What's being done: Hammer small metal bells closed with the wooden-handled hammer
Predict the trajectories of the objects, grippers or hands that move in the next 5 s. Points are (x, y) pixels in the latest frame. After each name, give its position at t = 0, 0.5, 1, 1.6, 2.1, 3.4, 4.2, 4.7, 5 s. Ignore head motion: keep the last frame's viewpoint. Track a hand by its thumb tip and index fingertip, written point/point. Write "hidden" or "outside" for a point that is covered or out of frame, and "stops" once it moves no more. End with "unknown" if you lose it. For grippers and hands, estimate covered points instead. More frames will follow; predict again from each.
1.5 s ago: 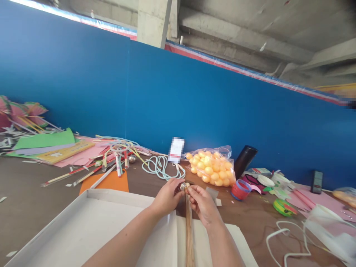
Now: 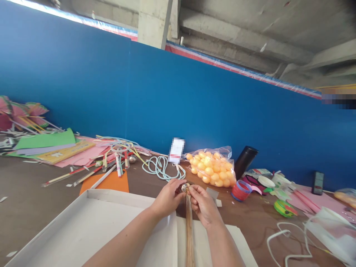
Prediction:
wooden-handled hammer: (189, 228) (189, 228) (189, 228) (189, 228) (189, 216) (195, 201) (186, 201) stops
small shiny metal bell: (184, 188) (184, 188) (184, 188) (185, 188) (174, 179) (168, 174) stops
left hand: (183, 194)/(187, 182) (183, 194)/(187, 181) (183, 193)/(188, 182) (182, 194)/(188, 182) (175, 183)/(174, 173) (170, 176)/(167, 169) stops
right hand: (191, 187)/(190, 188) (191, 187)/(191, 189) (190, 187)/(190, 189) (189, 187)/(190, 190) (185, 206)/(191, 203) (191, 190)/(188, 182) (184, 195)/(183, 182) stops

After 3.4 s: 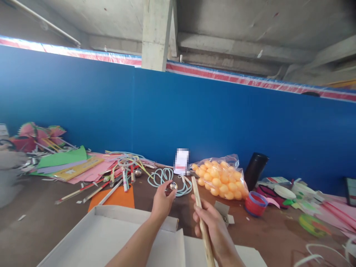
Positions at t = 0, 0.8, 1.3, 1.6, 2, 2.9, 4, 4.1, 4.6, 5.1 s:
wooden-handled hammer: (201, 217) (193, 217) stops
right hand: (196, 204)/(193, 196) (189, 211)/(189, 195) (190, 211)/(189, 194) (188, 213)/(187, 196) (188, 213)/(186, 197) (189, 210)/(189, 195) stops

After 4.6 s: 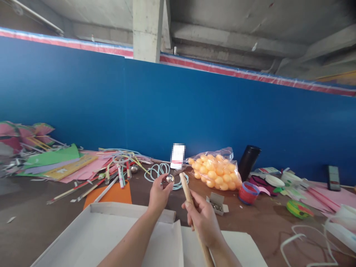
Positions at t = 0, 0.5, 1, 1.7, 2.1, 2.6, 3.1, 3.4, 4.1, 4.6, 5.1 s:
wooden-handled hammer: (191, 208) (190, 208) (190, 208) (194, 205) (189, 208) (191, 207) (196, 222) (190, 224) (188, 230) stops
right hand: (186, 202)/(184, 188) (186, 202)/(185, 189) (186, 202)/(185, 189) (191, 198)/(190, 186) (185, 204)/(183, 190) (185, 203)/(184, 190) (190, 201)/(187, 205) (189, 205)/(186, 211) (219, 202)/(217, 205) (218, 204)/(216, 207) (215, 189)/(214, 192)

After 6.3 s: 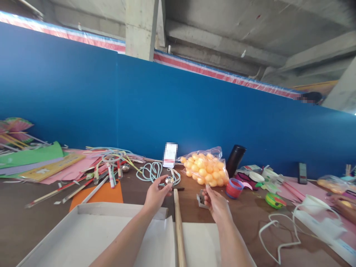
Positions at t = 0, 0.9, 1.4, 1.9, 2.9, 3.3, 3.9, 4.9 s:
small shiny metal bell: (169, 182) (176, 185) (179, 190) stops
left hand: (171, 183)/(168, 176) (178, 189)/(177, 179) (182, 196)/(180, 184) stops
right hand: (206, 185)/(204, 189) (190, 189)/(189, 188) (186, 190)/(185, 190) stops

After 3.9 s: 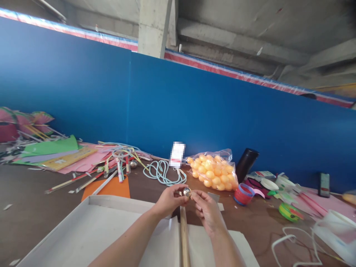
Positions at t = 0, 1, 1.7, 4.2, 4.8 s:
wooden-handled hammer: (184, 228) (184, 228) (184, 228) (184, 228) (194, 219)
small shiny metal bell: (187, 192) (187, 193) (187, 192) (178, 182) (174, 180)
left hand: (189, 198)/(189, 187) (189, 199)/(189, 187) (189, 199)/(189, 187) (180, 185)/(178, 176) (176, 182)/(173, 174)
right hand: (193, 193)/(193, 193) (193, 193)/(192, 194) (193, 193)/(192, 194) (200, 204)/(199, 199) (185, 205)/(187, 208)

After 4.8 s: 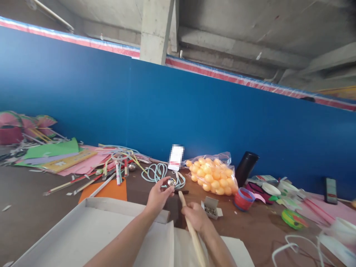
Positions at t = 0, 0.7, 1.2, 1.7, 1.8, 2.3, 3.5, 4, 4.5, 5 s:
wooden-handled hammer: (191, 224) (187, 210) (188, 208) (189, 207) (188, 208) (189, 207) (184, 209) (188, 208) (183, 210) (187, 209)
small shiny metal bell: (171, 183) (166, 183) (166, 182) (165, 182) stops
left hand: (174, 185)/(171, 177) (169, 184)/(166, 178) (169, 184)/(166, 178) (168, 184)/(164, 177) (167, 183)/(164, 176) (167, 183)/(164, 177) (168, 182)/(165, 176) (168, 182)/(165, 176) (166, 179)/(166, 177) (166, 179)/(168, 178)
right hand: (183, 209)/(184, 212) (182, 205)/(180, 192) (183, 203)/(181, 191) (186, 199)/(184, 189) (185, 200)/(184, 189) (185, 202)/(184, 191) (183, 202)/(182, 191) (184, 202)/(183, 191) (182, 203)/(181, 192) (185, 202)/(184, 190)

